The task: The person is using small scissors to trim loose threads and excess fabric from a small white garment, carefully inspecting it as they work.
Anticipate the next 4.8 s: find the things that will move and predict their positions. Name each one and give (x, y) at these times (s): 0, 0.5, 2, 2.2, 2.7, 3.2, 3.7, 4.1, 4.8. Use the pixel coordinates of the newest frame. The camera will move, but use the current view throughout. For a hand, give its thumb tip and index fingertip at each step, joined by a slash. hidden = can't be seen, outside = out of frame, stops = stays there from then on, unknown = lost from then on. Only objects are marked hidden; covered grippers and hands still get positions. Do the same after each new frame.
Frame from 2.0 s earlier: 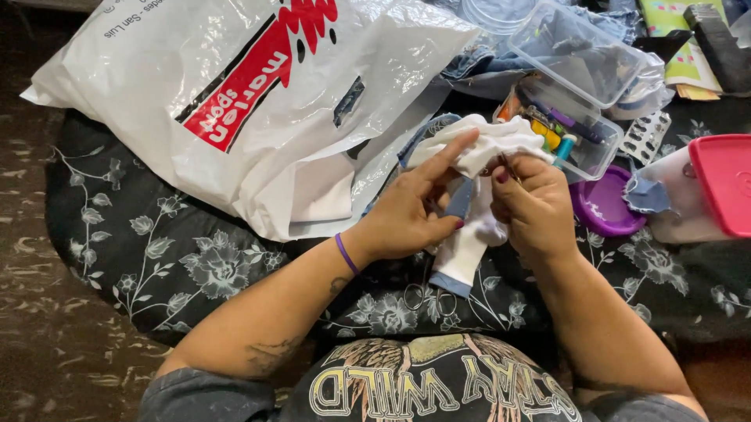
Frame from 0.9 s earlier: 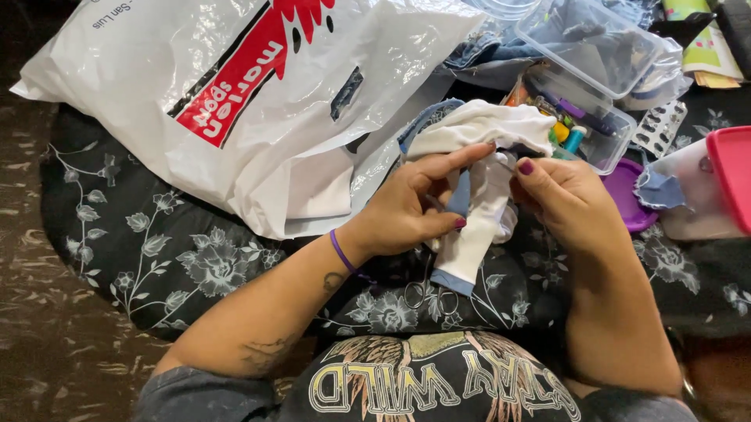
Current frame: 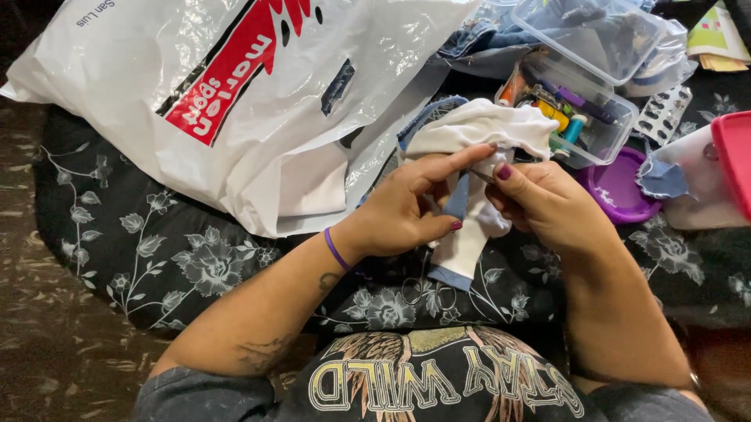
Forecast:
small white garment with blue trim: (476, 171) (476, 171) (473, 172) (475, 170) (484, 180) (471, 187) (466, 182) (467, 186) (473, 184)
yellow-handled thread snips: (488, 178) (485, 178) (483, 175) (527, 172) (542, 156) (531, 161) (513, 179) (521, 169) (519, 175)
left hand: (457, 222)/(491, 147) (455, 224)/(491, 150) (453, 224)/(474, 146) (452, 219)/(472, 133) (456, 232)/(481, 137) (472, 221)/(489, 178) (458, 177)/(449, 170) (475, 205)/(479, 173) (461, 189)/(469, 185)
right hand: (499, 166)/(504, 213) (492, 173)/(513, 210) (487, 171)/(493, 199) (490, 186)/(504, 185) (513, 147)/(516, 146) (510, 157)/(508, 149) (481, 167)/(488, 173) (502, 160)/(498, 153) (488, 161)/(496, 163)

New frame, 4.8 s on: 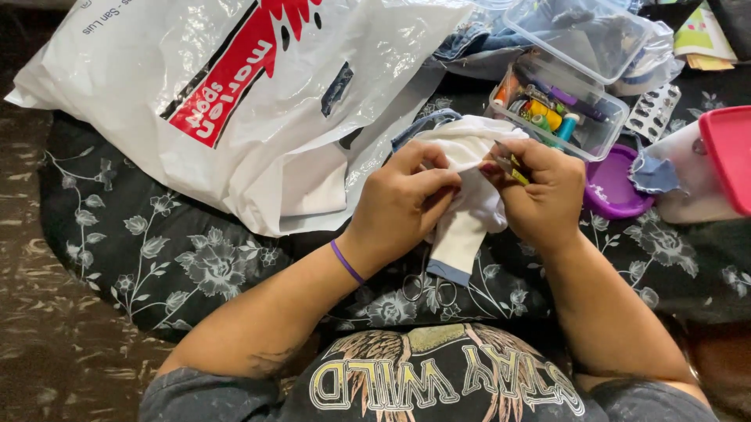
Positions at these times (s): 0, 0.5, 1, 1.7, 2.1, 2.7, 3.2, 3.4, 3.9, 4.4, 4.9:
small white garment with blue trim: (469, 181) (466, 181) (464, 172) (464, 169) (463, 170) (466, 168) (469, 169) stops
yellow-handled thread snips: (514, 171) (509, 172) (485, 179) (477, 190) (479, 189) stops
left hand: (458, 185)/(466, 181) (448, 180)/(468, 166) (441, 177)/(457, 138) (448, 182)/(464, 143) (447, 182)/(463, 145) (447, 180)/(463, 133) (450, 186)/(467, 143) (451, 186)/(469, 141) (444, 185)/(465, 128) (445, 189)/(469, 136) (441, 188)/(464, 127)
right hand: (484, 158)/(492, 160) (481, 163)/(488, 160) (485, 175)/(486, 179) (468, 192)/(488, 188) (469, 190)/(490, 186) (472, 190)/(493, 185) (467, 190)/(489, 186) (467, 189)/(488, 187) stops

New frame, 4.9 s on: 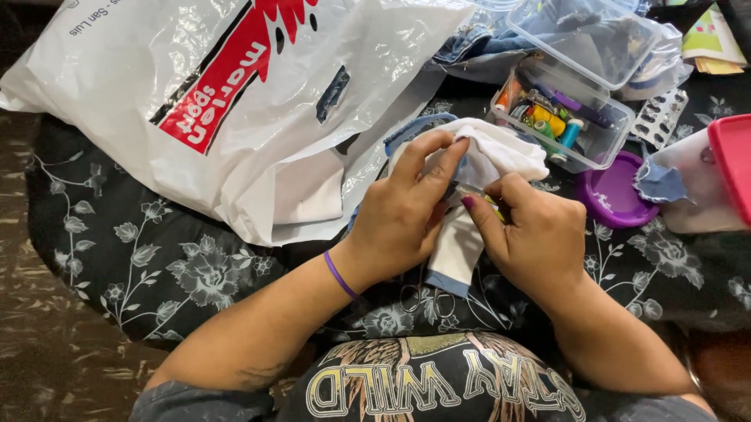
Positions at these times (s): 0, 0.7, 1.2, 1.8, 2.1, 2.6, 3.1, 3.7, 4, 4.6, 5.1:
left hand: (439, 198)/(463, 138) (440, 196)/(471, 140) (440, 189)/(468, 134) (451, 198)/(472, 152) (449, 197)/(464, 140) (447, 196)/(470, 145) (444, 197)/(465, 140) (455, 192)/(476, 154) (453, 195)/(476, 155) (438, 182)/(456, 140) (440, 173)/(446, 139)
right hand: (471, 197)/(493, 195) (472, 196)/(494, 194) (469, 201)/(493, 198) (469, 198)/(492, 209) (469, 202)/(495, 206) (470, 198)/(497, 203) (471, 201)/(495, 205) (469, 199)/(491, 198) (469, 200)/(493, 210) (476, 193)/(487, 193) (442, 194)/(470, 204)

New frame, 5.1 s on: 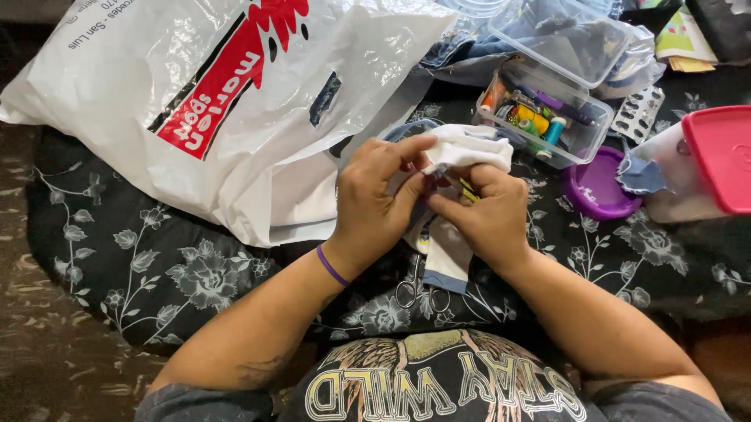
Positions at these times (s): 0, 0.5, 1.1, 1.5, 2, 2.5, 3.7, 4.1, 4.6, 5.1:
small white garment with blue trim: (452, 182) (443, 188) (440, 202) (435, 208) (456, 206) (456, 214) (455, 189) (453, 176) (455, 172) (458, 170)
yellow-handled thread snips: (465, 188) (464, 180) (449, 209) (464, 193) (500, 196) (499, 200) (508, 152) (461, 241) stops
left hand: (428, 170)/(432, 137) (439, 173)/(438, 161) (428, 173)/(433, 168) (420, 162)/(423, 163) (458, 215)/(471, 194) (457, 204)/(453, 184) (448, 219)/(457, 173) (448, 222)/(459, 170) (447, 223)/(462, 170) (448, 223)/(466, 171)
right hand: (432, 192)/(459, 201) (441, 195)/(449, 201) (435, 225)/(444, 241) (451, 210)/(457, 222) (479, 216)/(486, 225) (485, 217)/(492, 230) (523, 155)/(501, 152) (479, 229)/(448, 248) (482, 232)/(448, 248) (483, 233)/(448, 248)

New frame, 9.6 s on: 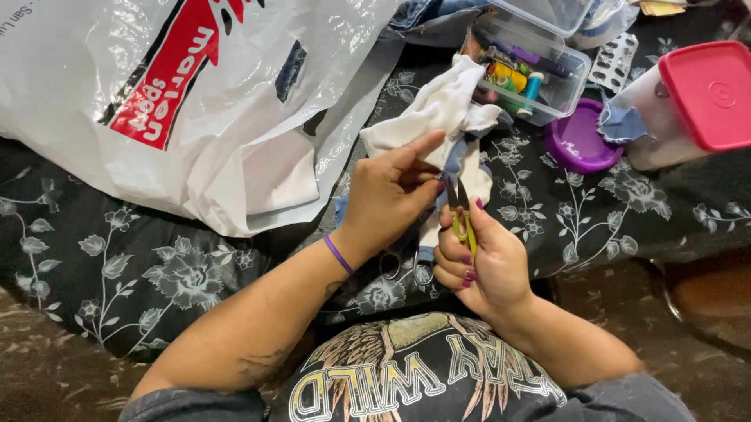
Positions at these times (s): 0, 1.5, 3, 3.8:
yellow-handled thread snips: (460, 213) (462, 198) (465, 199) (475, 200)
left hand: (437, 182)/(441, 128) (439, 188)/(450, 129) (435, 183)/(437, 110) (433, 184)/(431, 107)
right hand: (477, 202)/(444, 221) (477, 184)/(449, 202) (475, 183)/(450, 198) (487, 184)/(461, 204)

